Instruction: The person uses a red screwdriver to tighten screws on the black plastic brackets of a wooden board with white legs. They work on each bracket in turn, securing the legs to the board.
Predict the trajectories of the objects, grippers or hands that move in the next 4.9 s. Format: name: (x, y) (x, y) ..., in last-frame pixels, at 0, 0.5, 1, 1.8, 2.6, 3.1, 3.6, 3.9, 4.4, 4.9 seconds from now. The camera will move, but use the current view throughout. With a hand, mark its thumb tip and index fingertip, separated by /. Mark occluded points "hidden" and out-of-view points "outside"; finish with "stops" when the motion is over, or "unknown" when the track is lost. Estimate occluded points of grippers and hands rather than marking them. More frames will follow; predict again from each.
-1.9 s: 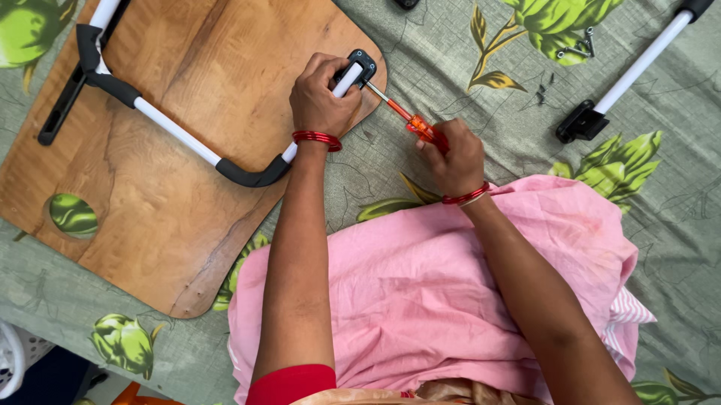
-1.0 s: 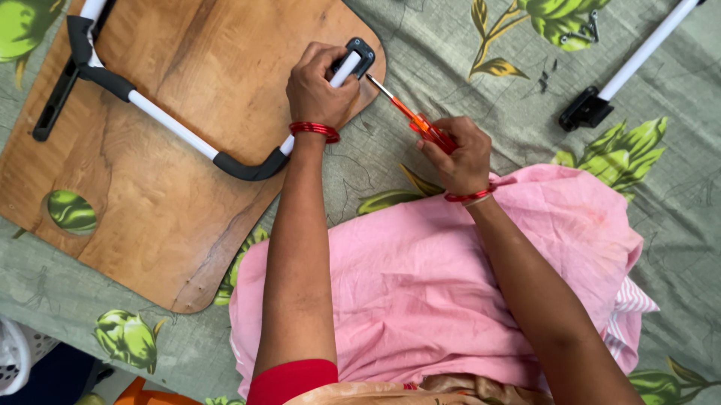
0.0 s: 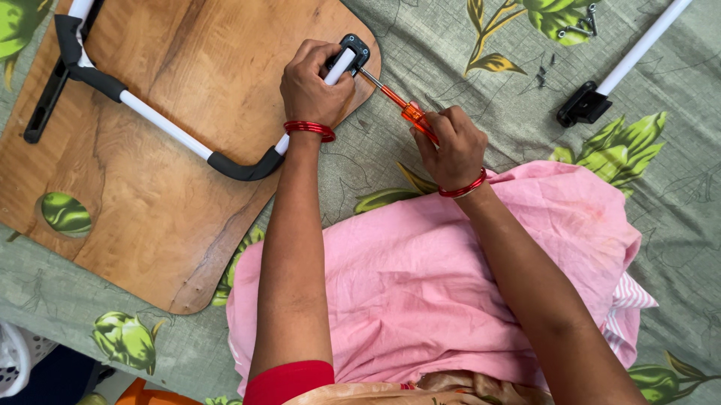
left hand: (345, 71)/(342, 48) (345, 67)/(342, 45) (346, 75)/(343, 77) (410, 93)/(410, 111) (405, 96)/(411, 107) (405, 97)/(402, 113) (391, 95)/(393, 115) (408, 96)/(408, 106) (344, 72)/(321, 54) (343, 75)/(327, 54)
right hand: (413, 129)/(427, 119) (419, 127)/(436, 120) (442, 91)/(439, 112) (418, 133)/(423, 110) (437, 109)/(432, 119) (441, 114)/(432, 120) (442, 118)/(432, 120) (427, 127)/(428, 124) (430, 122)/(442, 100) (419, 120)/(426, 120)

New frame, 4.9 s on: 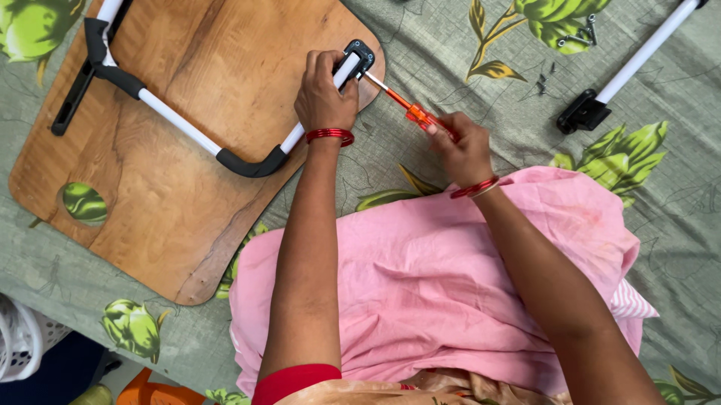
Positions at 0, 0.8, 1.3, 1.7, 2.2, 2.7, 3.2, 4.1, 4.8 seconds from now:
right hand: (427, 126)/(434, 125) (414, 136)/(442, 124) (415, 128)/(421, 135) (420, 134)/(426, 121) (422, 134)/(431, 119) (418, 132)/(430, 117) (421, 133)/(432, 118) (415, 128)/(426, 126) (410, 132)/(428, 119)

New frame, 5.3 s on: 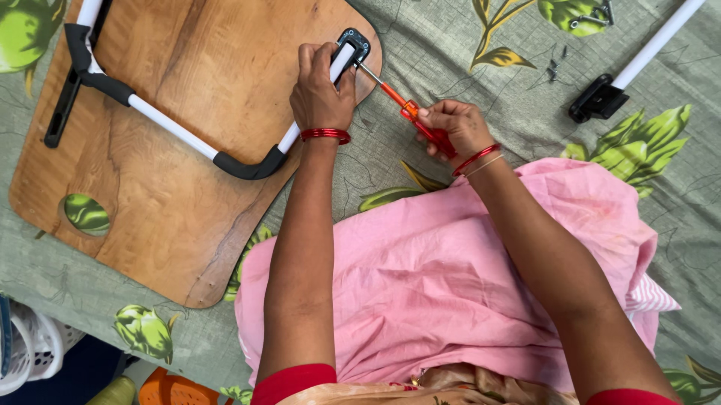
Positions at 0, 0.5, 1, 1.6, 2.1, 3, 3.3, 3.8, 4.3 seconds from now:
red screwdriver: (409, 110) (407, 104) (410, 102) (406, 105) (410, 94) (416, 91) (413, 97) (411, 99) (405, 107)
left hand: (352, 70)/(335, 50) (348, 70)/(331, 49) (351, 65)/(331, 43) (349, 63)/(331, 41) (350, 61)/(328, 41) (354, 60)/(333, 37) stops
right hand: (421, 112)/(424, 119) (410, 121)/(422, 114) (414, 119)/(433, 110) (419, 112)/(424, 114) (413, 112)/(423, 100) (422, 104)/(437, 101) (425, 106)/(432, 105) (429, 102)/(429, 104) (426, 103)/(413, 118)

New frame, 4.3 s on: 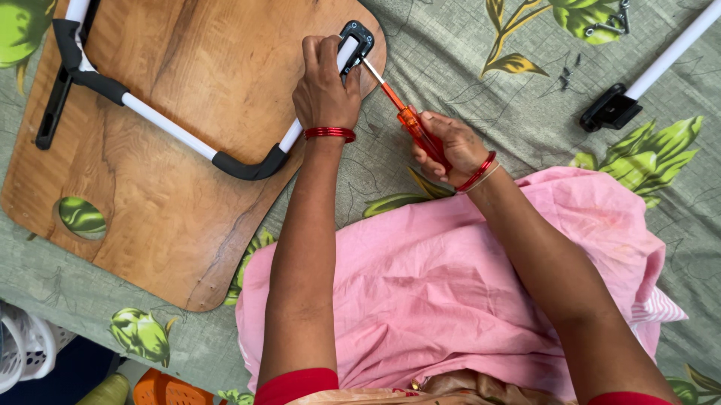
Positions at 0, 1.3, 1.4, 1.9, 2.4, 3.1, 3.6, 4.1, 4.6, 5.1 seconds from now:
red screwdriver: (407, 116) (373, 89) (372, 79) (342, 82) (284, 133) (277, 101) (368, 94) (505, 88) outside outside
wooden board with cup hole: (185, 128) (191, 130) (190, 124) (190, 125) (235, 101) (211, 97) (218, 44) outside outside outside
white U-shaped leg frame with black brackets: (677, 48) (677, 48) (677, 48) (677, 48) (677, 48) (677, 48) (677, 48) (677, 48) (677, 48) outside
left hand: (357, 69)/(337, 45) (318, 125)/(301, 112) (314, 111)/(296, 100) (298, 111)/(268, 90) (171, 227)/(141, 260) (179, 198)/(175, 229) (259, 136)/(239, 165) (395, 109)/(333, 111) (535, 20)/outside outside
right hand: (428, 112)/(415, 127) (359, 109)/(358, 105) (358, 95)/(356, 89) (333, 101)/(329, 103) (276, 152)/(280, 153) (270, 120)/(270, 119) (361, 119)/(363, 112) (496, 112)/(499, 104) (686, 15)/(701, 10) outside

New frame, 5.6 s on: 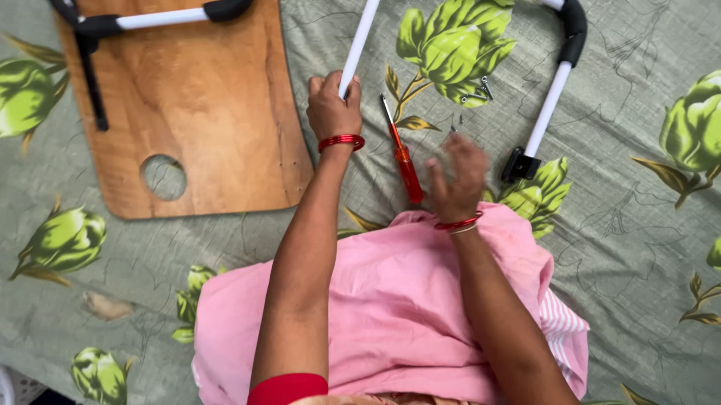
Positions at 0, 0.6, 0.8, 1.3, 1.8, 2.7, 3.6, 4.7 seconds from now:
white U-shaped leg frame with black brackets: (549, 108) (426, 120) (361, 128) (271, 135) (262, 130) (258, 137) (258, 143) (262, 149)
left hand: (354, 78)/(346, 79) (203, 179)/(195, 179) (151, 210)/(144, 214) (106, 226)/(72, 235) (113, 221)/(78, 219) (264, 199)/(251, 184) (255, 199)/(249, 189) (365, 216)/(356, 195)
right hand: (431, 159)/(445, 142) (419, 150)/(427, 130) (361, 159)/(364, 137) (278, 158)/(278, 139) (265, 158)/(265, 139) (255, 160)/(254, 156) (265, 165)/(263, 154) (404, 186)/(411, 180)

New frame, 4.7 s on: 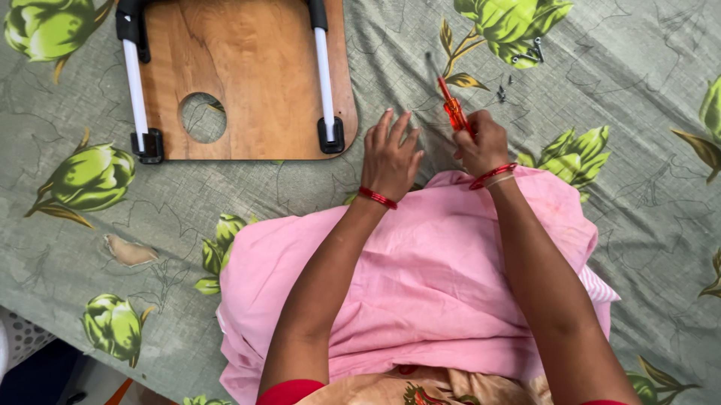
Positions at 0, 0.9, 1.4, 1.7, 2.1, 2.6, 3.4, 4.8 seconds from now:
red screwdriver: (452, 106) (560, 115) (476, 122) (415, 141) (372, 144) (358, 141) (354, 139) (403, 108)
wooden board with cup hole: (237, 51) (237, 51) (237, 51) (237, 51) (237, 51) (237, 51) (237, 51) (232, 75)
small black screw: (509, 80) (514, 90) (402, 109) (355, 139) (321, 141) (321, 140) (320, 137) (367, 83)
left hand: (419, 154)/(414, 131) (441, 162)/(434, 136) (387, 121)/(395, 110) (347, 137)/(352, 130) (314, 141)/(317, 130) (306, 135)/(311, 116) (309, 133)/(312, 116) (347, 145)/(316, 116)
right hand: (459, 129)/(465, 125) (574, 125)/(586, 123) (542, 121)/(552, 114) (483, 130)/(492, 119) (444, 139)/(446, 128) (436, 138)/(441, 123) (433, 136)/(438, 121) (461, 117)/(460, 117)

